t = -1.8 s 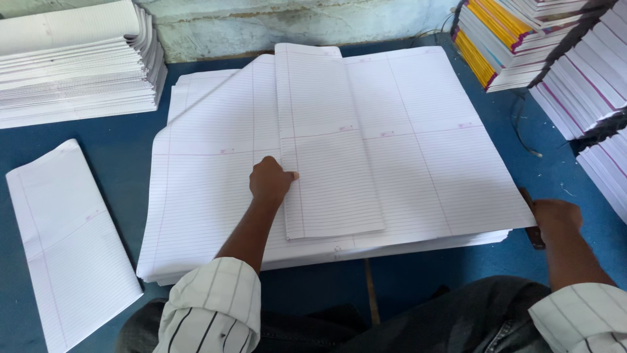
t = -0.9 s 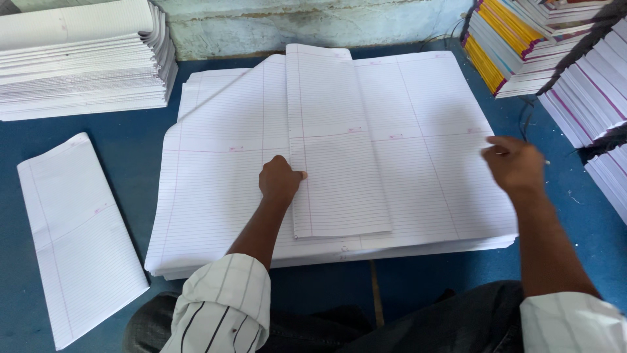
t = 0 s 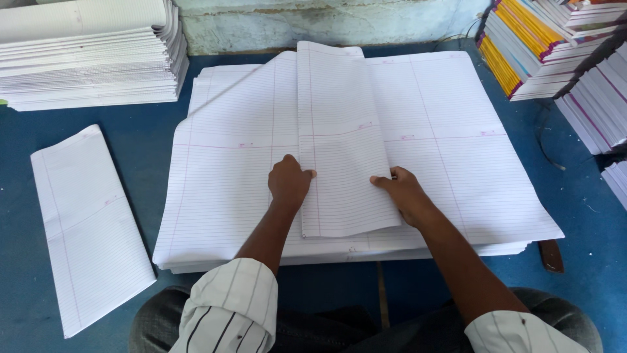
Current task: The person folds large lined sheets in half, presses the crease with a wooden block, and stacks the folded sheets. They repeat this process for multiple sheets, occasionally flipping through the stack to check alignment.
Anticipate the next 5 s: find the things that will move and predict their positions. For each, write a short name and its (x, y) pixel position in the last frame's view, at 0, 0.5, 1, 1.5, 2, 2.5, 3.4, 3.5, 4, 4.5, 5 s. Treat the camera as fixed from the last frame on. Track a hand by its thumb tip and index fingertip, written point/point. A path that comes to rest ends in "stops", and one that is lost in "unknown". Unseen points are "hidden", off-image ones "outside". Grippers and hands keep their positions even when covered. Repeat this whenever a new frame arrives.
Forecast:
folded lined paper bundle: (345, 137) (346, 127) (337, 134) (281, 114) (150, 133) (72, 189) (95, 223) (97, 222) (104, 224) (93, 219) (93, 219)
left hand: (314, 173)/(297, 174) (314, 163)/(304, 177) (310, 176)/(295, 166) (243, 167)/(239, 155) (98, 194)/(95, 183) (21, 254)/(17, 247) (55, 279)/(49, 275) (60, 279)/(50, 278) (78, 282)/(55, 291) (76, 242)/(50, 231) (191, 202)/(187, 191)
right hand: (371, 177)/(380, 176) (376, 172)/(378, 167) (361, 182)/(371, 169) (303, 170)/(313, 150) (165, 186)/(179, 158) (91, 244)/(109, 216) (138, 269)/(143, 237) (142, 270)/(145, 237) (145, 271)/(153, 243) (83, 226)/(78, 208) (228, 187)/(228, 172)

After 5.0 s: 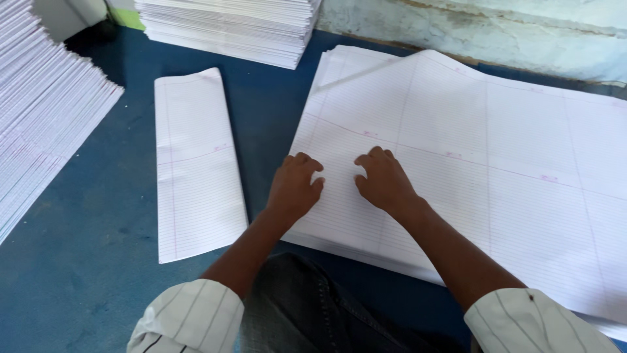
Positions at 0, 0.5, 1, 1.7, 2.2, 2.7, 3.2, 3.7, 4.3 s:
bunch of large lined sheets: (487, 169) (487, 169) (487, 169) (487, 169) (473, 179) (482, 184) (487, 183) stops
left hand: (320, 181)/(318, 170) (335, 189)/(326, 174) (331, 194)/(324, 178) (452, 248)/(459, 224) (592, 324)/(589, 307) outside outside outside outside
right hand: (357, 178)/(358, 163) (415, 205)/(418, 186) (518, 262)/(522, 221) (621, 309)/outside outside outside outside outside outside

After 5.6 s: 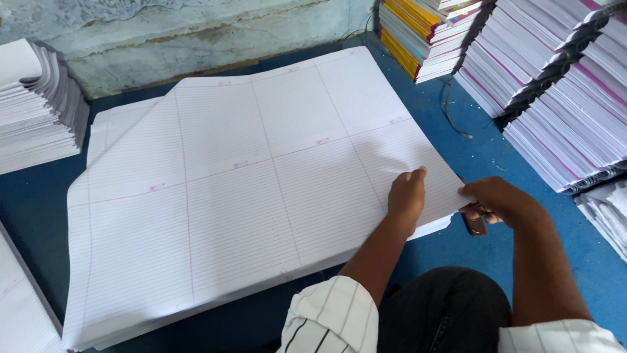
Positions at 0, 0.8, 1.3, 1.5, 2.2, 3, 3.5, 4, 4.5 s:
left hand: (423, 169)/(425, 181) (408, 158)/(411, 163) (382, 151)/(391, 152) (377, 145)/(387, 148) (376, 117)/(377, 127) (392, 129)/(360, 123) (394, 135)/(388, 119) (401, 128)/(387, 127) (399, 128)/(389, 126)
right hand: (462, 191)/(462, 203) (455, 196)/(472, 212) (446, 217)/(453, 219) (449, 216)/(461, 220) (451, 226)/(445, 225) stops

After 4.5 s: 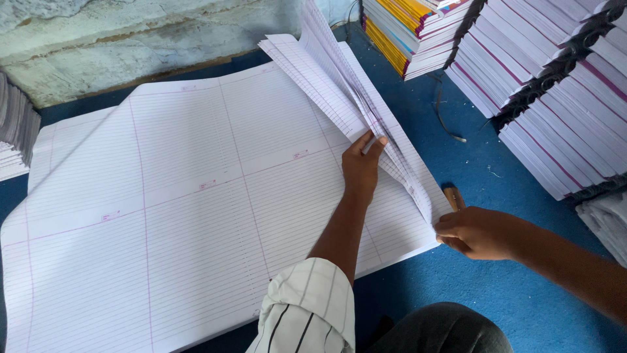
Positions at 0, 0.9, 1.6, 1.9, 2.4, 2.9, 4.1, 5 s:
left hand: (386, 137)/(376, 132) (384, 140)/(379, 136) (385, 140)/(385, 146) (389, 140)/(384, 145) (383, 141)/(383, 147) (379, 138)/(349, 117) (384, 148)/(383, 139) (346, 120)/(338, 129)
right hand: (443, 248)/(438, 244) (444, 248)/(438, 244) (442, 249)/(433, 242) (442, 248)/(436, 243) (440, 240)/(456, 233) (406, 144)/(410, 151) (414, 152)/(416, 159) (347, 148)/(354, 148)

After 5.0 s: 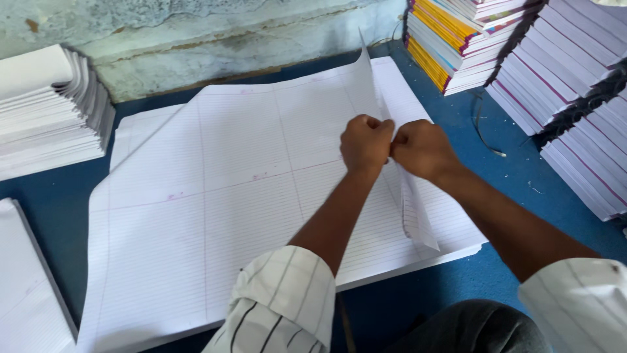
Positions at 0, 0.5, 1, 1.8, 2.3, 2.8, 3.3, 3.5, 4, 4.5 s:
bunch of large lined sheets: (284, 176) (249, 192) (237, 192) (214, 195) (194, 200) (187, 204) stops
left hand: (393, 124)/(384, 133) (306, 154)/(302, 162) (235, 192)/(232, 204) (148, 211)/(142, 215) (108, 220)/(102, 225) (98, 222)/(93, 226) (96, 219)/(88, 222) (95, 219)/(94, 222) (90, 222)/(90, 222) (88, 228)/(91, 227)
right hand: (392, 151)/(397, 151) (306, 182)/(320, 184) (301, 193)/(312, 170) (266, 201)/(290, 156) (252, 204)/(274, 158) (251, 207)/(271, 162) (253, 180)/(271, 156) (254, 175)/(268, 153) (250, 190)/(263, 160) (245, 205)/(256, 158)

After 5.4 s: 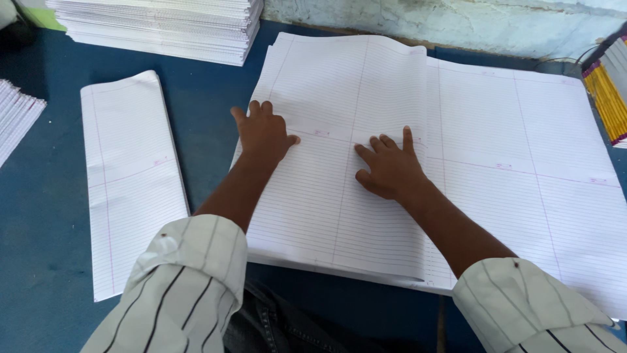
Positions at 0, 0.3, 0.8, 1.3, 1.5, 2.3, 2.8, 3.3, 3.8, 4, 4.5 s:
bunch of large lined sheets: (331, 149) (329, 151) (330, 154) (331, 157) (328, 155) (319, 154) (318, 153) (317, 155) (320, 155) (319, 155) (328, 155)
brown wooden block: hidden hidden hidden hidden hidden (624, 348) (624, 348) outside (602, 173) (541, 155) (408, 157)
left hand: (297, 142)/(273, 130) (295, 134)/(295, 113) (319, 160)/(306, 120) (317, 164)/(305, 115) (315, 164)/(305, 116) (309, 165)/(322, 118) (309, 165)/(321, 120) (329, 173)/(317, 121) (331, 174)/(318, 119) stops
right hand: (362, 172)/(360, 147) (361, 174)/(359, 147) (364, 178)/(362, 150) (451, 139)/(454, 123) (531, 154)/(526, 154) outside (624, 322)/outside outside (600, 187)/(602, 158) (532, 163)/(528, 131) (412, 167)/(400, 142)

